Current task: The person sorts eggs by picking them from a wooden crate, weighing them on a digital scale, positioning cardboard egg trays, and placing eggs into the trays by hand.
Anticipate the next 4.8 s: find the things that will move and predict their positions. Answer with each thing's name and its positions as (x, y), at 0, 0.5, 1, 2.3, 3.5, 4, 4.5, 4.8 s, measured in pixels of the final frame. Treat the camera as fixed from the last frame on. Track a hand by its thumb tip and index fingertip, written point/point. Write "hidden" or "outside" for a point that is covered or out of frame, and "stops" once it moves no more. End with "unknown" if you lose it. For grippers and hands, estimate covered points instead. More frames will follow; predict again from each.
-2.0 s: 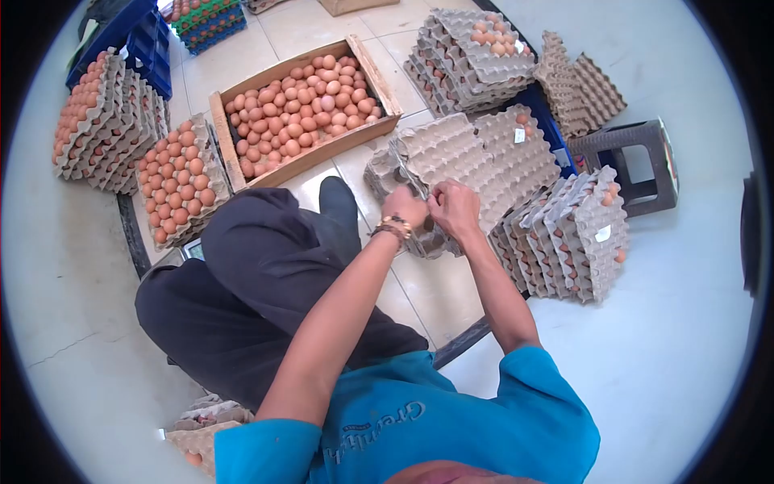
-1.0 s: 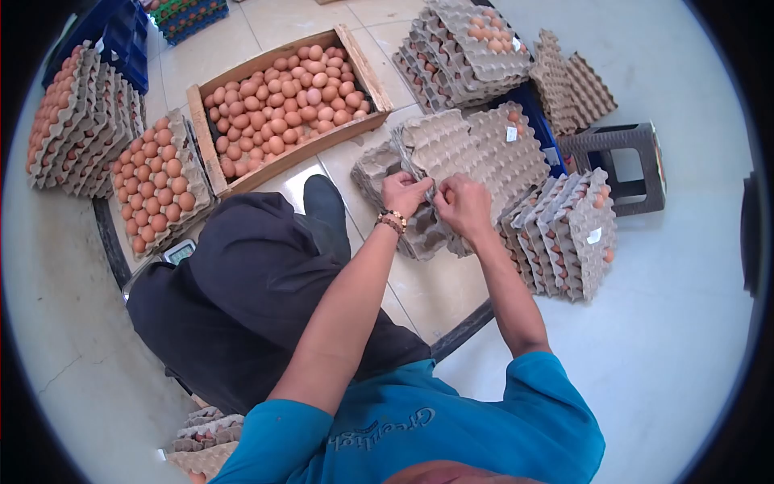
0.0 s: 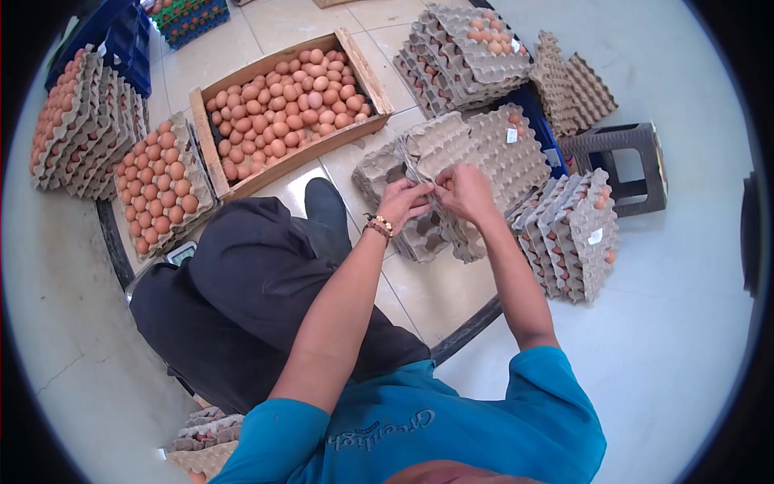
beige cardboard egg tray: (445, 167) (446, 164) (493, 162) (131, 41) (143, 134) (191, 94) (94, 125) (160, 176)
left hand: (430, 186)/(426, 186) (429, 179)/(426, 177) (402, 189)/(401, 190) (126, 145)/(115, 108) (72, 208)/(83, 180) (43, 200)/(80, 159) unknown
right hand: (440, 190)/(442, 185) (439, 186)/(442, 180) (480, 157)/(484, 155) (255, 156)/(261, 147) (225, 68)/(245, 28) (260, 58)/(275, 47) (127, 54)/(154, 24) (167, 112)/(163, 100)

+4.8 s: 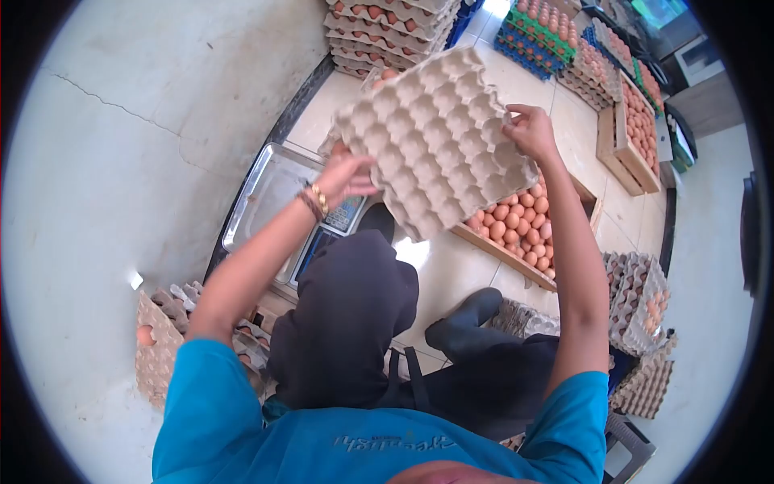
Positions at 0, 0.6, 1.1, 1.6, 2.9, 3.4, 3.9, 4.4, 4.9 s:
beige cardboard egg tray: (433, 143) (403, 128) stops
brown egg: hidden hidden hidden hidden (474, 167) (468, 168) (467, 163) (435, 177) (436, 177)
left hand: (372, 158)/(376, 160) (373, 157)/(371, 168) (365, 147)/(360, 162) (381, 158)/(360, 175) (427, 153)/(435, 124) (424, 153)/(436, 125) (425, 153)/(437, 123) (420, 157)/(430, 129) (453, 154)/(461, 127)
right hand: (505, 128)/(507, 110) (445, 77)/(439, 69) (461, 108)/(479, 97) (450, 120)/(469, 112) (486, 160)/(483, 160) (478, 164)/(479, 162) (474, 162)/(482, 155) (443, 190)/(448, 173) (512, 207)/(519, 202)

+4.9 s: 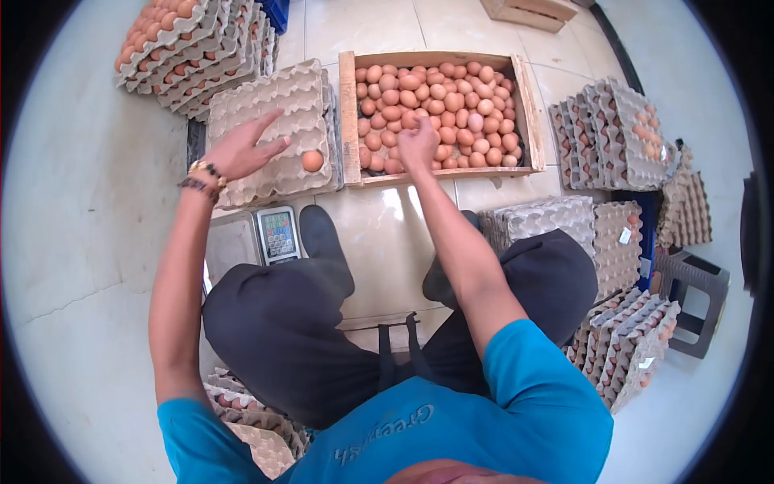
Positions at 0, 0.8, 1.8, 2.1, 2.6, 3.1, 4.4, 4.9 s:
brown egg: hidden (406, 104) (308, 138) stops
brown egg: hidden hidden hidden (368, 153) (381, 120) hidden (356, 138) (285, 256)
brown egg: hidden hidden hidden hidden hidden hidden (391, 162) (370, 239)
left hand: (284, 143)/(283, 109) (390, 261)/(394, 242) (437, 242)/(436, 233) (428, 241)/(430, 225) (436, 244)/(438, 229) (425, 236)/(423, 234) (375, 154)/(371, 109) (279, 247)/(310, 248)
right hand: (405, 130)/(412, 120) (400, 101)/(397, 91) (380, 132)/(383, 128) (362, 159)/(365, 148) (389, 116)/(373, 111) (389, 135)/(390, 138) (382, 125)/(368, 144) (357, 279)/(347, 225)

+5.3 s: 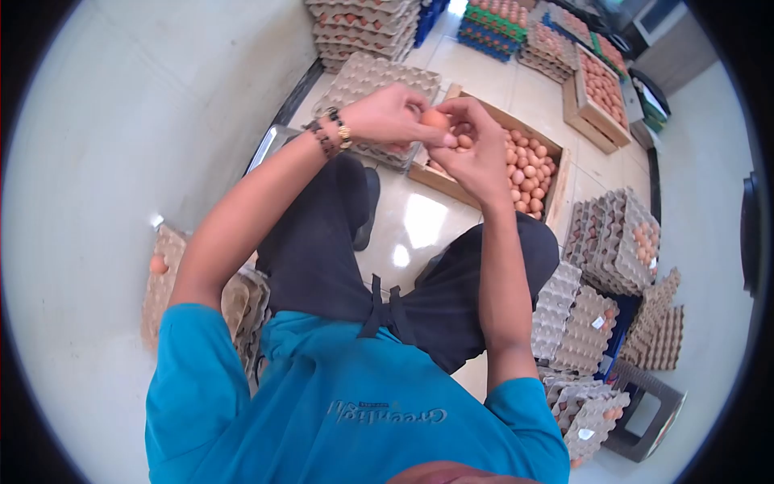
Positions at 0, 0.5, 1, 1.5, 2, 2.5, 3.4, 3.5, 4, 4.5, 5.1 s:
brown egg: (290, 137) (130, 186) (141, 260) (152, 298) (159, 291) (165, 285) stops
brown egg: (435, 122) (155, 158) (168, 277) stops
left hand: (447, 139)/(435, 129) (152, 170)/(158, 144) (171, 280)/(156, 273) (139, 287)/(144, 282) (166, 293)/(156, 286) (139, 267)/(124, 259) (468, 140)/(471, 122) (456, 143)/(459, 125) (450, 145)/(452, 127) (451, 152)/(455, 133) (451, 155)/(454, 137)
right hand: (434, 143)/(440, 114) (452, 122)/(459, 92) (450, 115)/(453, 94) (461, 115)/(462, 98) (539, 113)/(540, 97) (541, 314)/(549, 317) (483, 172)/(501, 162) (473, 174)/(488, 161) (468, 180)/(483, 160) (467, 177)/(486, 160) (477, 160)/(490, 158)

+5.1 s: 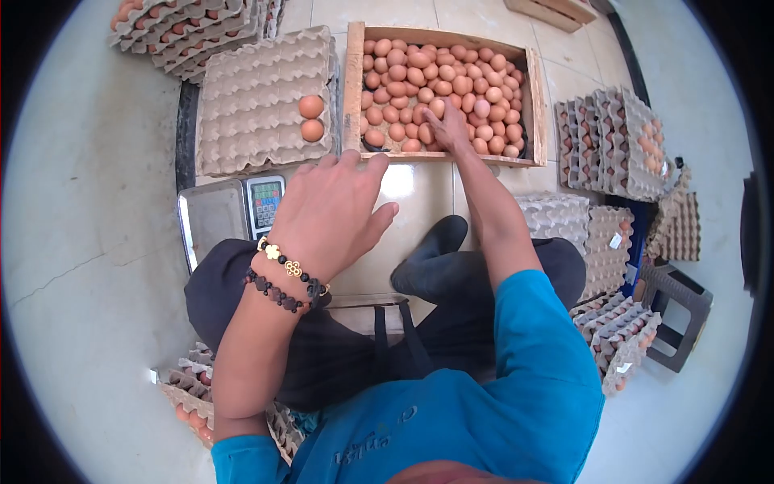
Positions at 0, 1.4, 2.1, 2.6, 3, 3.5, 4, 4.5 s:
brown egg: hidden (467, 207) (166, 158) (223, 154) hidden hidden hidden hidden
brown egg: hidden (482, 141) (158, 84) (219, 78) (340, 68) (298, 58) (265, 68) (281, 63)
brown egg: hidden hidden (403, 140) (277, 193) (238, 214) (228, 220) stops
left hand: (384, 205)/(377, 164) (459, 200)/(449, 211) (110, 114)/(162, 64) (156, 99)/(215, 73) (252, 64)/(355, 47) (257, 49)/(309, 45) (233, 66)/(274, 70) (251, 64)/(290, 65)
right hand: (423, 111)/(438, 99) (508, 129)/(487, 107) (414, 131)/(394, 115) (326, 165)/(321, 156) (230, 227)/(226, 215) (224, 230)/(204, 217) (211, 220)/(202, 208) (233, 230)/(216, 224)

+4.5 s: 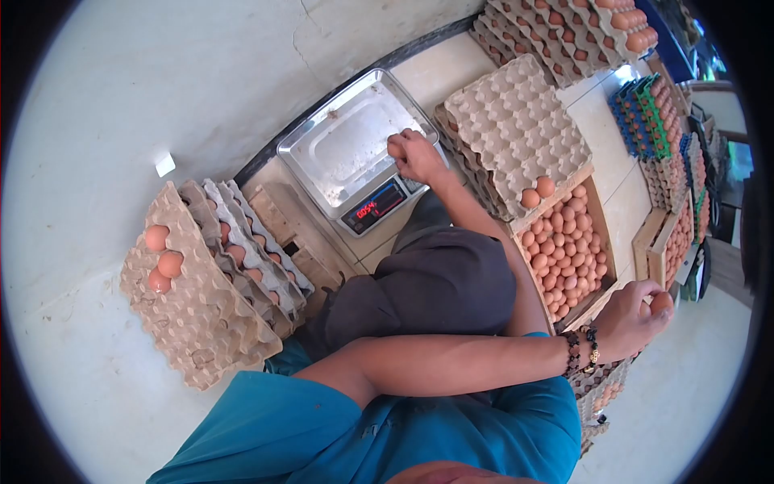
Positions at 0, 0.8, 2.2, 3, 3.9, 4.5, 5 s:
brown egg: hidden outside (132, 306) hidden hidden hidden hidden
brown egg: (662, 305) outside (177, 306) (177, 306) hidden hidden hidden
brown egg: (397, 148) (616, 287) (188, 292) stops
left hand: (668, 308)/(660, 307) outside (134, 313)/(117, 286) (124, 293)/(88, 255) (592, 333)/(615, 324) (585, 335)/(604, 324) (584, 332)/(600, 321)
right hand: (399, 161)/(391, 137) (624, 307)/(623, 281) (626, 285)/(620, 260) (607, 301)/(605, 299) (574, 276)/(594, 282) (576, 282)/(588, 284) (586, 285)/(594, 290)

